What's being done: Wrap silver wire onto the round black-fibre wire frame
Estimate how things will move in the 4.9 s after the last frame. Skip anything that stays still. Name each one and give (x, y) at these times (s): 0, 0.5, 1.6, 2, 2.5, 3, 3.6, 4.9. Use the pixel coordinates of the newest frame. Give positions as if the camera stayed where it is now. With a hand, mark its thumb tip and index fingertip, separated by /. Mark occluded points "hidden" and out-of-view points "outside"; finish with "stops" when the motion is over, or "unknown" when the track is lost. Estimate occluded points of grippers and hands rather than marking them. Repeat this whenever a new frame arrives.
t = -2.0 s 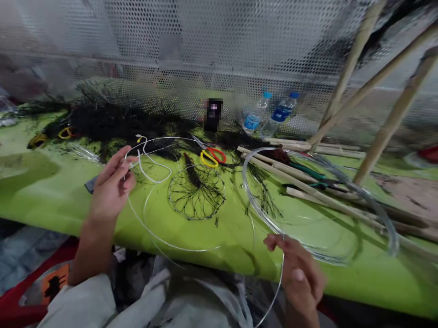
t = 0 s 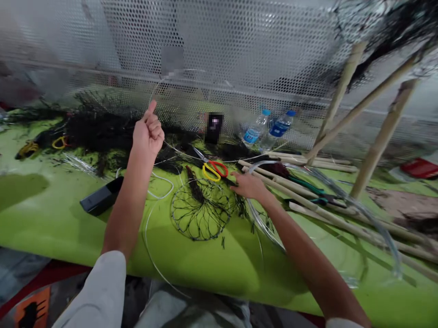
thin silver wire length: (171, 74) (157, 79) (204, 99) (189, 154) (189, 168) (194, 159) (208, 160) (274, 104)
thin silver wire length: hidden hidden (152, 267) (152, 267) (152, 267) (176, 275) (209, 168) hidden
left hand: (151, 115)/(154, 100) (144, 107)/(145, 89) (134, 159)/(143, 142) (135, 201)/(145, 195) (156, 210)/(151, 207) (165, 206)/(160, 206) (191, 206)/(178, 197) (184, 117)/(192, 133)

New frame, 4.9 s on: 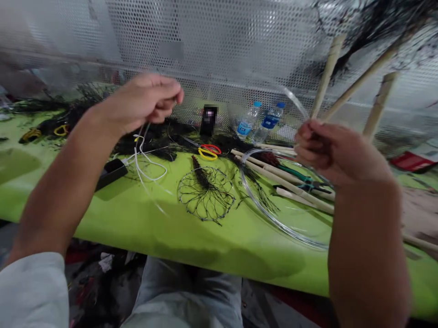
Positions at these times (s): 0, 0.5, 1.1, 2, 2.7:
thin silver wire length: (246, 75) (255, 22) (238, 14) (204, 146) (206, 162)
thin silver wire length: hidden hidden hidden (198, 147) (201, 157)
left hand: (171, 90)/(180, 108) (150, 59)/(164, 83) (154, 51)/(159, 66) (180, 155)/(181, 157) (181, 171)/(183, 175)
right hand: (302, 124)/(304, 141) (330, 97)/(327, 110) (314, 95)/(305, 108) (242, 158)/(241, 161) (237, 177)/(236, 181)

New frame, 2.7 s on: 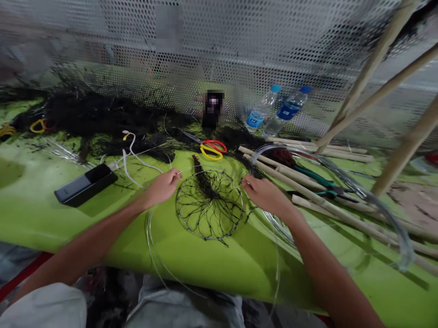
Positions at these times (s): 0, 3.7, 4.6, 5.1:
thin silver wire length: (209, 164) (219, 114) (221, 126) (242, 113)
thin silver wire length: (202, 165) (211, 114) (210, 125) (222, 116)
right hand: (246, 183)/(243, 186) (275, 143)/(269, 150) (282, 142)/(277, 145) (229, 130)/(231, 115)

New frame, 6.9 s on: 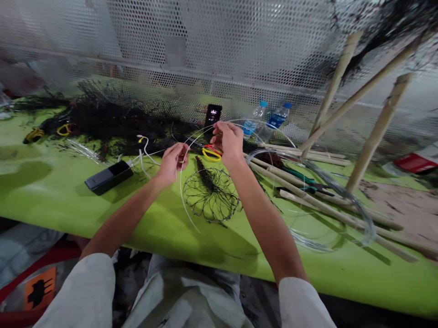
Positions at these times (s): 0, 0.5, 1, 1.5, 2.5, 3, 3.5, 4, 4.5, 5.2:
thin silver wire length: (236, 120) (264, 98) (256, 95) (227, 98) (233, 89) (214, 82) (216, 72) (252, 90) (244, 134) (197, 144)
thin silver wire length: (209, 128) (179, 103) (165, 111) (168, 111) (176, 111) stops
left hand: (183, 142)/(188, 149) (147, 129)/(152, 129) (161, 133)/(161, 126) (190, 109)/(198, 112) (176, 138)/(176, 132) (151, 123)/(154, 125) (142, 121)/(148, 122) (197, 129)/(197, 132) (240, 143)/(234, 148) (210, 109)/(206, 117)
right hand: (217, 119)/(215, 127) (235, 104)/(233, 116) (216, 117)/(219, 131) (156, 194)/(160, 203) (277, 161)/(282, 152) (290, 168)/(286, 160) (296, 177)/(289, 173) (296, 142)/(291, 148) (255, 118)/(253, 126) (205, 149)/(205, 154)

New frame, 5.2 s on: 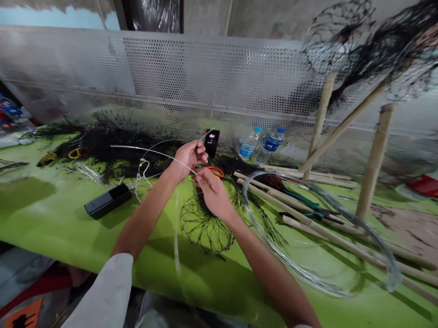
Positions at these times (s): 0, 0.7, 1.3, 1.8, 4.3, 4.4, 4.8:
thin silver wire length: (192, 170) (190, 163) (233, 161) (236, 166) (262, 191) (260, 190) (234, 160)
left hand: (203, 139)/(199, 146) (200, 135)/(199, 144) (230, 164)/(233, 167) (231, 168)/(236, 172) (177, 238)/(180, 240) (177, 235)/(183, 231) (172, 188)/(175, 195)
right hand: (198, 175)/(199, 180) (200, 174)/(201, 174) (242, 157)/(239, 162) (254, 153)/(252, 155) (366, 176)/(365, 176) (364, 176)/(364, 177) (368, 161)/(357, 163)

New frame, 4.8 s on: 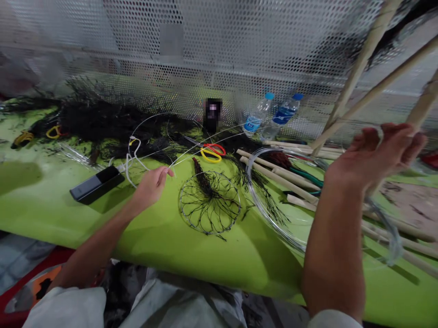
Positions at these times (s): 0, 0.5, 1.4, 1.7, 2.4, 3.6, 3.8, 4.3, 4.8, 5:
thin silver wire length: (240, 135) (237, 145) (233, 180) (230, 179) (232, 173) (223, 181) (222, 179) (219, 176) (221, 145) (205, 158)
left hand: (167, 170)/(172, 177) (171, 170)/(169, 180) (202, 188)/(206, 200) (195, 191)/(197, 202) (171, 211)/(171, 218) (222, 185)/(218, 195) (216, 182)/(218, 189) (205, 182)/(213, 183) (197, 155)/(198, 166) (179, 166)/(181, 172)
right hand: (419, 130)/(404, 133) (281, 151)/(303, 140) (234, 173)/(233, 178) (235, 169)/(233, 175) (261, 151)/(259, 160) (225, 180)/(225, 184) (225, 178)/(222, 181) (221, 180)/(216, 182) (244, 144)/(236, 149) (232, 159)/(227, 166)

